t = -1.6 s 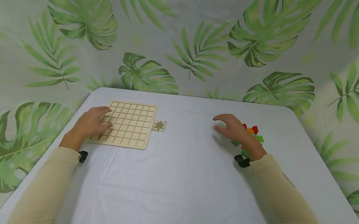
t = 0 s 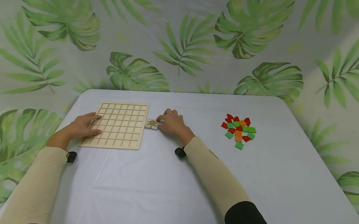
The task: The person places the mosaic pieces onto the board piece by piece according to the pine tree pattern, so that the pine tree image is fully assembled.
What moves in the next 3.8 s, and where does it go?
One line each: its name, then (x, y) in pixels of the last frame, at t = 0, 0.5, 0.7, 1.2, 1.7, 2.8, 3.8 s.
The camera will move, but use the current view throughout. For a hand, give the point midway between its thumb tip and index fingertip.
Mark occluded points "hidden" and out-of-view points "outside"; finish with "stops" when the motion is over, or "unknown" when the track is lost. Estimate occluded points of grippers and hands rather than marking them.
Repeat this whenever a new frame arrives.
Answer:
wooden grid board: (118, 125) (118, 125) (118, 125) (118, 125) (119, 126) (135, 126) (151, 128)
pine tree pattern card: (152, 124) (153, 125) (154, 125) (157, 126) (164, 125) (191, 128) (200, 129)
left hand: (105, 124) (105, 124) (104, 124) (104, 125) (106, 125) (116, 123) (133, 126)
right hand: (159, 123) (159, 124) (160, 124) (163, 125) (170, 124) (196, 128) (206, 129)

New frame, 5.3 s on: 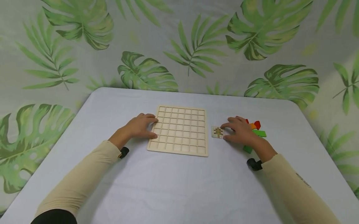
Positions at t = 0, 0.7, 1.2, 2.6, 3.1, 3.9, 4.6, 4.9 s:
wooden grid board: (180, 130) (183, 131) (188, 132) (192, 133) stops
pine tree pattern card: (218, 132) (221, 132) (223, 132) (227, 133) stops
left hand: (161, 128) (164, 128) (169, 129) stops
right hand: (224, 133) (227, 133) (229, 133) (229, 134) (230, 133) (227, 133) (232, 132) (231, 134)

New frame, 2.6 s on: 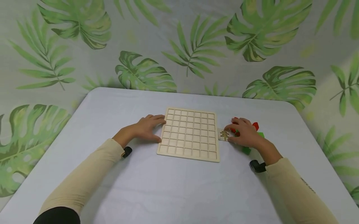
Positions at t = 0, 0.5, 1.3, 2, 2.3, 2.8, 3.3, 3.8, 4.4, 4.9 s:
red triangle mosaic piece: hidden hidden hidden hidden hidden (256, 128) (256, 128) (257, 127) (263, 127) (264, 129)
right hand: (228, 135) (228, 134) (226, 134) (231, 133) (230, 135) (243, 126) (256, 123) (259, 128) (262, 128) (265, 129)

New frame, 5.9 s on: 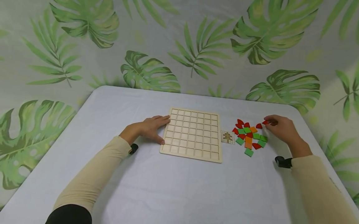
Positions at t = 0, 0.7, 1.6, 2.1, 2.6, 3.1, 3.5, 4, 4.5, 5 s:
red triangle mosaic piece: (266, 123) (248, 114) (221, 113) (205, 112) (197, 113) stops
right hand: (265, 123) (248, 115) (222, 114) (207, 112) (198, 113) (196, 114) (197, 114) (197, 114) (197, 114) (205, 105)

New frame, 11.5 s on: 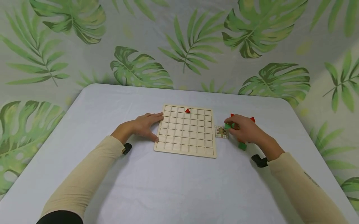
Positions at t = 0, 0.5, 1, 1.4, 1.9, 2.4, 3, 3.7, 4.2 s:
green square mosaic piece: (228, 127) (205, 117) (189, 115) (190, 117) (189, 117) stops
right hand: (228, 126) (205, 116) (189, 115) (191, 117) (192, 117) (190, 116) (190, 116) (192, 113) (222, 111)

